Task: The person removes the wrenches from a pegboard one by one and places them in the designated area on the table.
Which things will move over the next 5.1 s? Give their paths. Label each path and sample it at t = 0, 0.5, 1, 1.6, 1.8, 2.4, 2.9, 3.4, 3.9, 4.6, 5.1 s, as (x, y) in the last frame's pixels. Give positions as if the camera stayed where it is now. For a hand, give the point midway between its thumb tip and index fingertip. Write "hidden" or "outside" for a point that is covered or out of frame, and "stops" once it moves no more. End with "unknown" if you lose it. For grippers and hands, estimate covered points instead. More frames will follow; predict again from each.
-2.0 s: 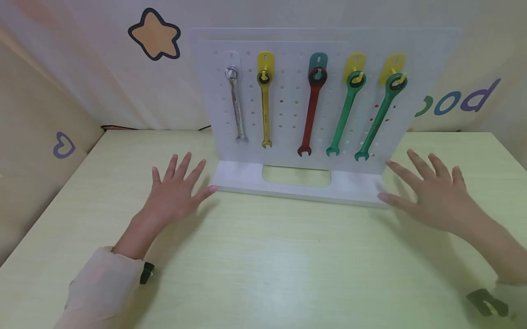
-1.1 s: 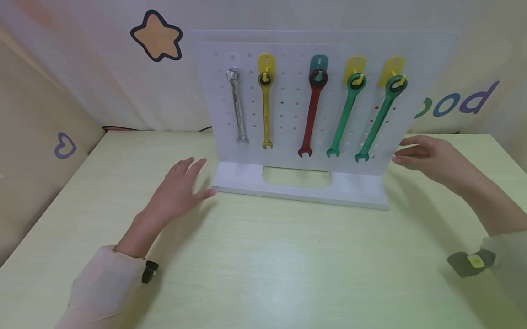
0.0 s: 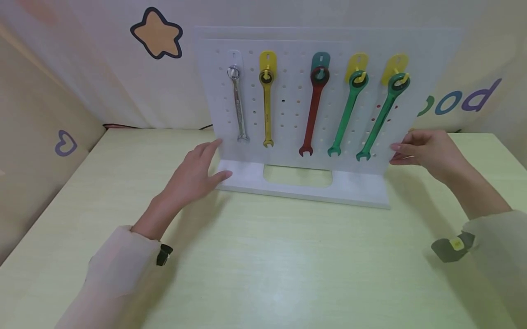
silver wrench: (238, 105) (238, 105) (238, 106) (239, 113) (238, 116) (235, 124) (233, 120) (249, 142) (268, 184) (290, 218) (307, 232)
left hand: (231, 156) (240, 128) (242, 109) (243, 112) (242, 114) (239, 115) (236, 110) (252, 129) (269, 166) (290, 197) (305, 210)

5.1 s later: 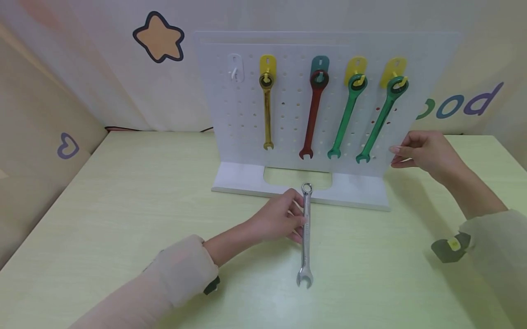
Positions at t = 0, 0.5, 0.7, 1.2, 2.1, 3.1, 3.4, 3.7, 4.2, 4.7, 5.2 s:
silver wrench: (306, 234) (309, 240) (312, 244) (315, 250) stops
left hand: (305, 211) (309, 218) (310, 218) (313, 225) (310, 220) (292, 185) (283, 169) (273, 156) (266, 138) (269, 123) (271, 117)

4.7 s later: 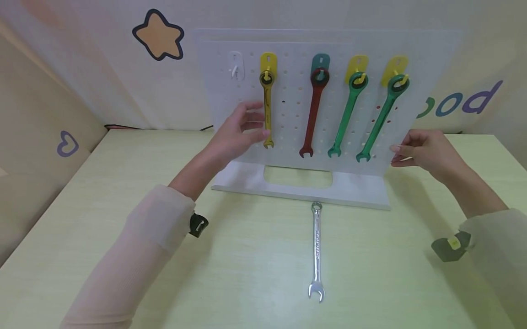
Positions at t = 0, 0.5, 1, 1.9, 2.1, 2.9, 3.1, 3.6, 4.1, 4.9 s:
gold wrench: (268, 111) (267, 111) (270, 121) (272, 126) (272, 124) (275, 149) (278, 164) (281, 197) (285, 219) (287, 237)
left hand: (269, 121) (271, 116) (271, 118) (274, 121) (274, 118) (277, 142) (280, 155) (282, 186) (285, 205) (288, 222)

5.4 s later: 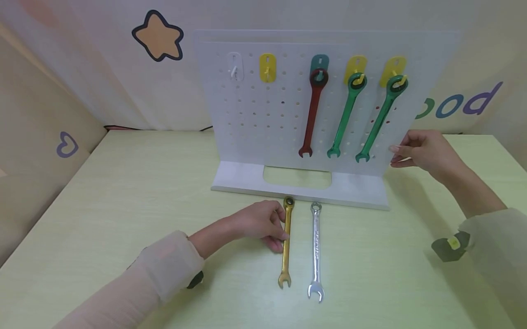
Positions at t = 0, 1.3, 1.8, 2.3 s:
left hand: (288, 226) (291, 185) (291, 159) (301, 135)

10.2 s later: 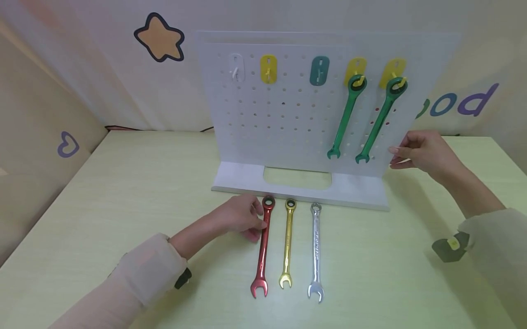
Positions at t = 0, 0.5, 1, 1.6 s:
left hand: (267, 218) (273, 199) (283, 182) (300, 161)

